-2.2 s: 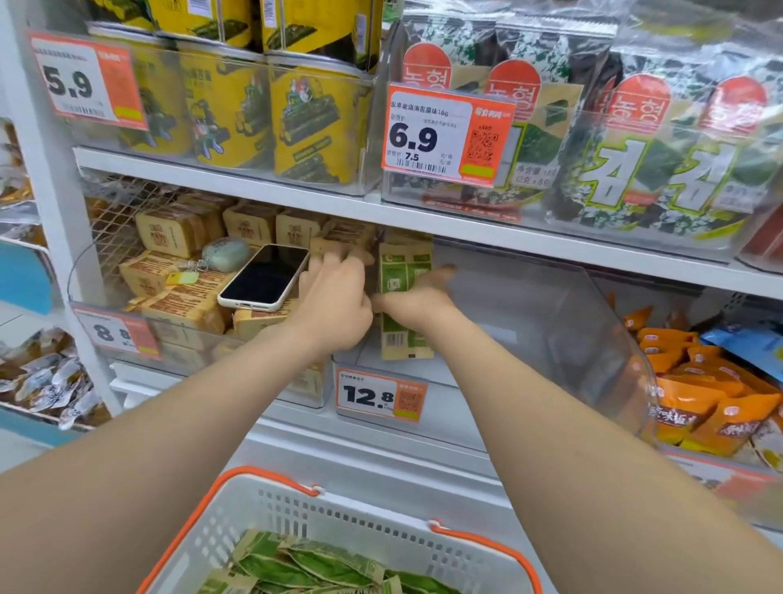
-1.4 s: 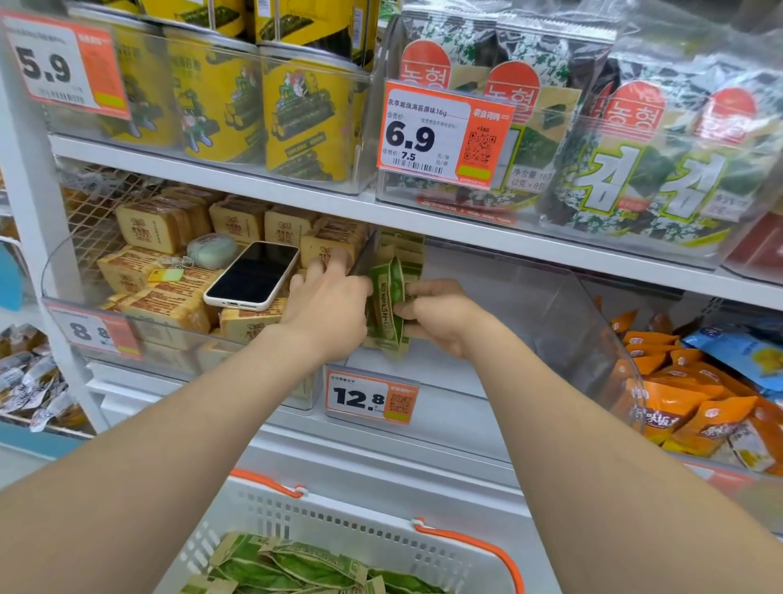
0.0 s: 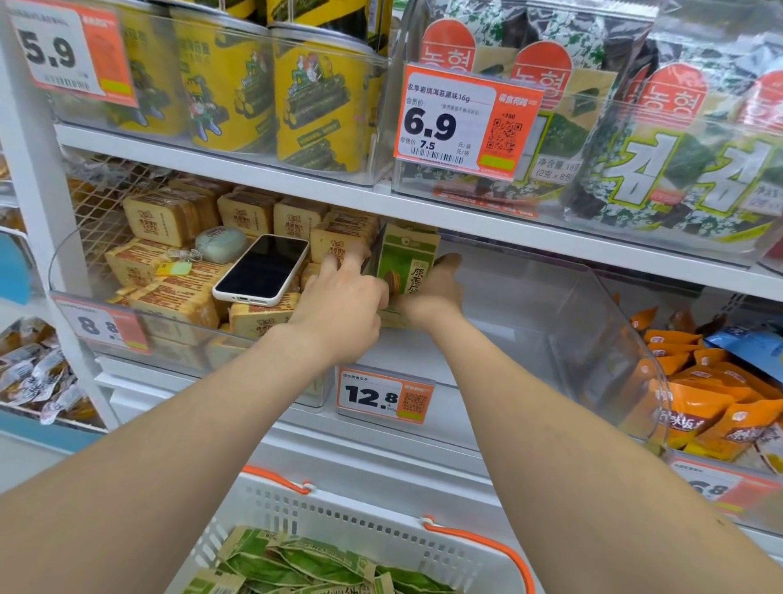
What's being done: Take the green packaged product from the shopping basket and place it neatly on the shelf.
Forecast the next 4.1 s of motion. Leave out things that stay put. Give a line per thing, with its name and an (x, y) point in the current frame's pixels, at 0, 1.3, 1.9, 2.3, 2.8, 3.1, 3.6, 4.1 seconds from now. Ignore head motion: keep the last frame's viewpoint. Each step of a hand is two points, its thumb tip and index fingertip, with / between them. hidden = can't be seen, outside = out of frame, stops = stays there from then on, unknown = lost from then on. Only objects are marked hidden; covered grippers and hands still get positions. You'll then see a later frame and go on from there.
green sunflower seed packet: (406, 269) (407, 274) (403, 273) (407, 280) (411, 294) stops
left hand: (369, 307)/(383, 300) (367, 308)/(382, 290) (366, 306)/(376, 285) (368, 313)/(378, 286) (375, 318)/(378, 302) (393, 435)/(372, 435) outside outside
right hand: (391, 292)/(434, 269) (392, 295)/(447, 272) (394, 280)/(409, 288) (403, 287)/(400, 294) (437, 302)/(438, 313) (425, 418)/(430, 416) outside outside

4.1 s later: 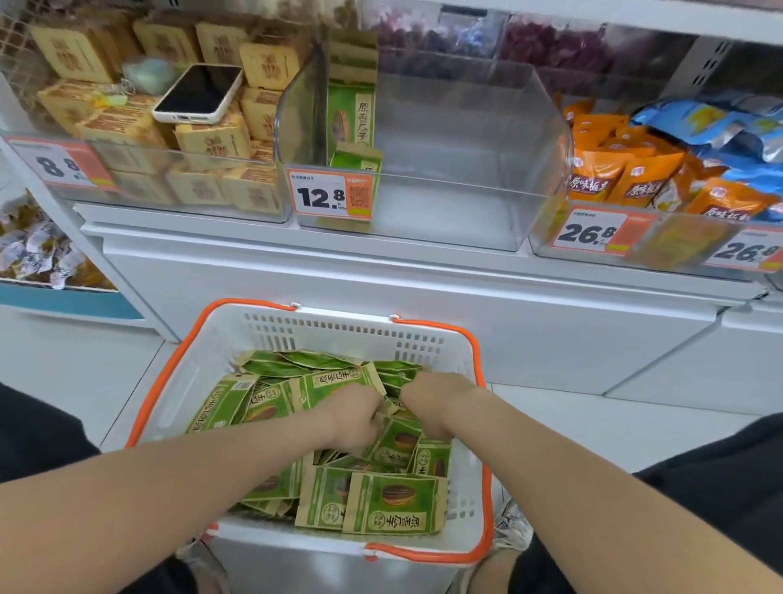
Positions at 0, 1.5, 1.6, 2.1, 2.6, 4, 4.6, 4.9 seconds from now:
green sunflower seed packet: (396, 441) (358, 146) (371, 124) (356, 155) (342, 134) (347, 114) (338, 121) (338, 119)
left hand: (369, 420)/(364, 433) (308, 70)/(314, 132) (305, 93)/(319, 113) (364, 168)/(303, 177) (360, 162)/(305, 177) (317, 136)/(324, 150) stops
right hand: (437, 411)/(427, 413) (371, 97)/(364, 136) (380, 85)/(377, 119) (363, 180)/(364, 171) (354, 176)/(360, 165) (342, 151)/(382, 109) (336, 164)/(335, 134) (339, 186)/(344, 153)

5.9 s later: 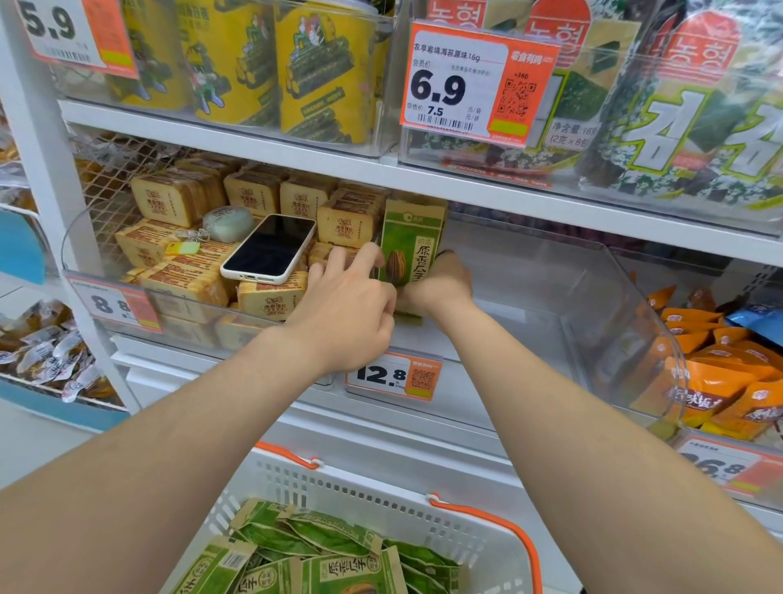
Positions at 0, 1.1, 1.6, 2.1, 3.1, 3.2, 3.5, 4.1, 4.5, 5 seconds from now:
green sunflower seed packet: (411, 251) (407, 275) (404, 313) (404, 313) (404, 313) (404, 313) (404, 313) hidden hidden hidden
green sunflower seed packet: hidden hidden hidden hidden outside (408, 576) (419, 541) (439, 338) (471, 289) (417, 308)
left hand: (384, 306)/(388, 315) (379, 308)/(371, 288) (383, 408)/(371, 409) outside (382, 537)/(387, 550) (361, 514)/(376, 521) (405, 534)/(415, 509) (413, 294)/(429, 330) (360, 300)/(394, 261) (375, 306)/(400, 268)
right hand: (396, 288)/(420, 271) (414, 312)/(411, 316) (431, 299)/(431, 331) (395, 582)/(389, 561) outside outside/(431, 565) (434, 570)/(419, 486) (451, 354)/(458, 331) (470, 275)/(478, 292) (403, 346)/(422, 334)

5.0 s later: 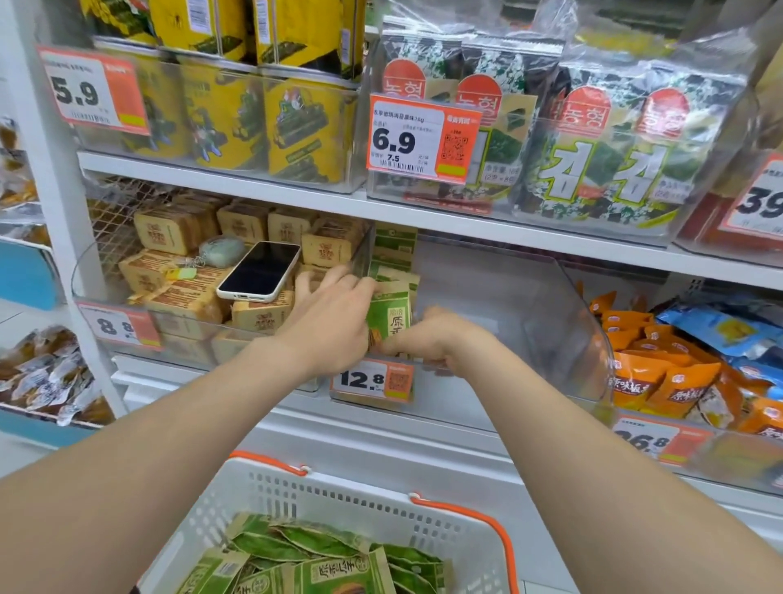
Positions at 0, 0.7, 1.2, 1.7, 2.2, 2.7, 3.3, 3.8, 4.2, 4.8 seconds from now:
green sunflower seed packet: (390, 318) (385, 312) (386, 290) (382, 284) (387, 292) (388, 291) (388, 291) (379, 290) stops
left hand: (353, 318)/(375, 284) (359, 313)/(370, 286) (355, 310)/(371, 290) (360, 310)/(365, 299) (365, 311)/(366, 303) (366, 312)/(370, 305) (365, 311)/(364, 312) (360, 316)/(359, 318) (367, 319)/(363, 315) (364, 321)/(354, 330)
right hand: (379, 352)/(396, 341) (352, 353)/(377, 329) (354, 303)/(401, 257) (363, 310)/(393, 280) (375, 315)/(373, 279) (383, 308)/(376, 284) (380, 316)/(389, 298) (364, 306)/(381, 299) (370, 316)/(382, 294) (377, 323)/(389, 297)

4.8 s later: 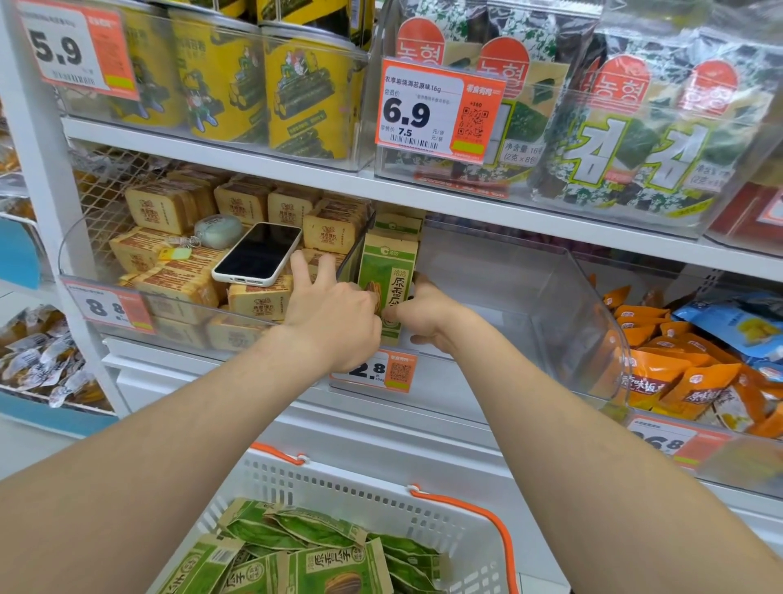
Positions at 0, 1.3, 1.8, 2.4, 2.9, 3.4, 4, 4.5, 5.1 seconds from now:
green sunflower seed packet: (385, 282) (381, 305) stops
green sunflower seed packet: hidden hidden outside outside outside outside (381, 477) (459, 265) (398, 315)
left hand: (368, 309)/(356, 318) (351, 456)/(332, 468) outside outside outside outside (359, 397)/(361, 429) (338, 330)/(345, 307) (340, 395)/(336, 351)
right hand: (381, 311)/(393, 284) (403, 353)/(392, 339) (409, 593)/outside outside outside outside (395, 389)/(404, 424) (471, 276)/(481, 262) (402, 352)/(398, 337)

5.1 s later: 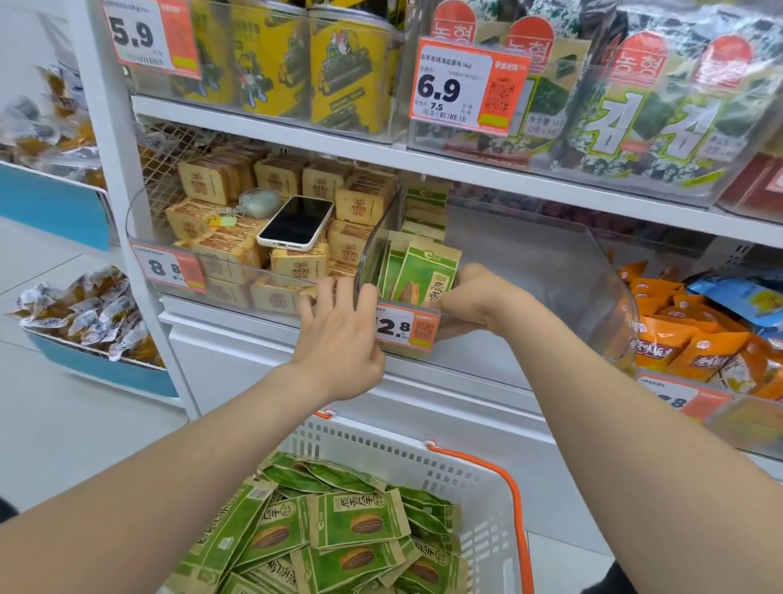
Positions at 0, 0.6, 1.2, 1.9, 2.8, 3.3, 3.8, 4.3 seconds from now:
green sunflower seed packet: (358, 517) (358, 517) (358, 517) (372, 519) (376, 410) (361, 385) (375, 314) (382, 287)
left hand: (369, 349)/(367, 310) (364, 358)/(364, 281) (342, 489)/(346, 486) (332, 507)/(345, 516) (342, 344)/(373, 373) (337, 340)/(361, 355) (356, 292)/(368, 304) (394, 282)/(373, 273)
right hand: (426, 314)/(422, 302) (435, 277)/(433, 285) (418, 504)/(418, 512) (433, 502)/(425, 512) (390, 385)/(396, 387) (358, 453)/(367, 407) (387, 356)/(386, 352) (414, 314)/(412, 308)

